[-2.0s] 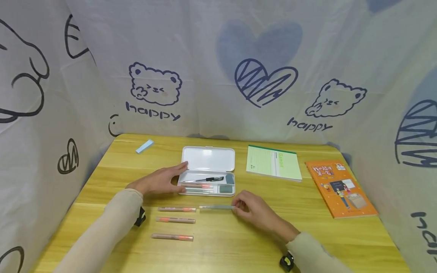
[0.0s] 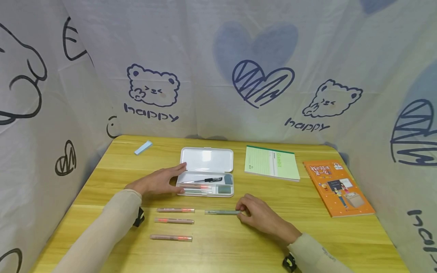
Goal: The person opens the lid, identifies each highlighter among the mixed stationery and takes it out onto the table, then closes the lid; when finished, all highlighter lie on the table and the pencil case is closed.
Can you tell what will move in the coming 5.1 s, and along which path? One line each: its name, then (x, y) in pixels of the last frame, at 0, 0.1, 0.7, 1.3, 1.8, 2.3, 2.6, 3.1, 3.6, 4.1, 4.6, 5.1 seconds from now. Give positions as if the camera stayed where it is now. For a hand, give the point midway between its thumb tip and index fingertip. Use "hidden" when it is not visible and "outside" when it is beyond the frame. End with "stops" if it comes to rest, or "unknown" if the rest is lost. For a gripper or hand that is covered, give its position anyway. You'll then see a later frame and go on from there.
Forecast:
orange highlighter: (198, 187) (198, 187) (198, 187) (198, 187) (197, 186) (201, 183) (217, 192) (224, 221) (222, 227) stops
right hand: (235, 209) (235, 209) (230, 194) (210, 185) (206, 183) (211, 181) (226, 191) (235, 217) (233, 223) (232, 223) (232, 224) (230, 198)

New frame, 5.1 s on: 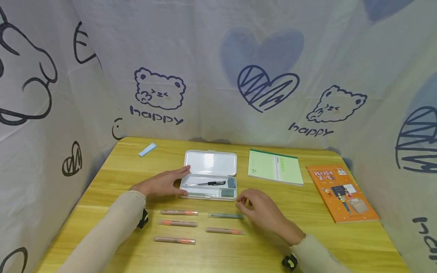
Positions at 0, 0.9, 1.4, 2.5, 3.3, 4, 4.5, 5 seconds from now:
green highlighter: (200, 195) (200, 195) (200, 195) (201, 195) (201, 188) (233, 230) (227, 247) (224, 247)
right hand: (234, 201) (210, 186) (210, 185) (209, 185) (213, 184) (245, 228) (238, 243) (236, 243)

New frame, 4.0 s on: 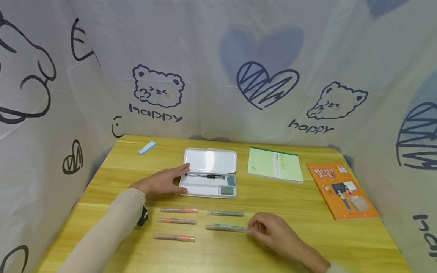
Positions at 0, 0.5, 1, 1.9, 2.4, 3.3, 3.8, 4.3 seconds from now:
green highlighter: (232, 227) (226, 244) stops
white pencil case: (209, 175) (209, 175) (209, 175) (209, 175) (209, 175) (209, 175) (208, 175) (209, 184)
right hand: (244, 225) (237, 241) (235, 240) (242, 211) (238, 166) (231, 165) (232, 165) (235, 167)

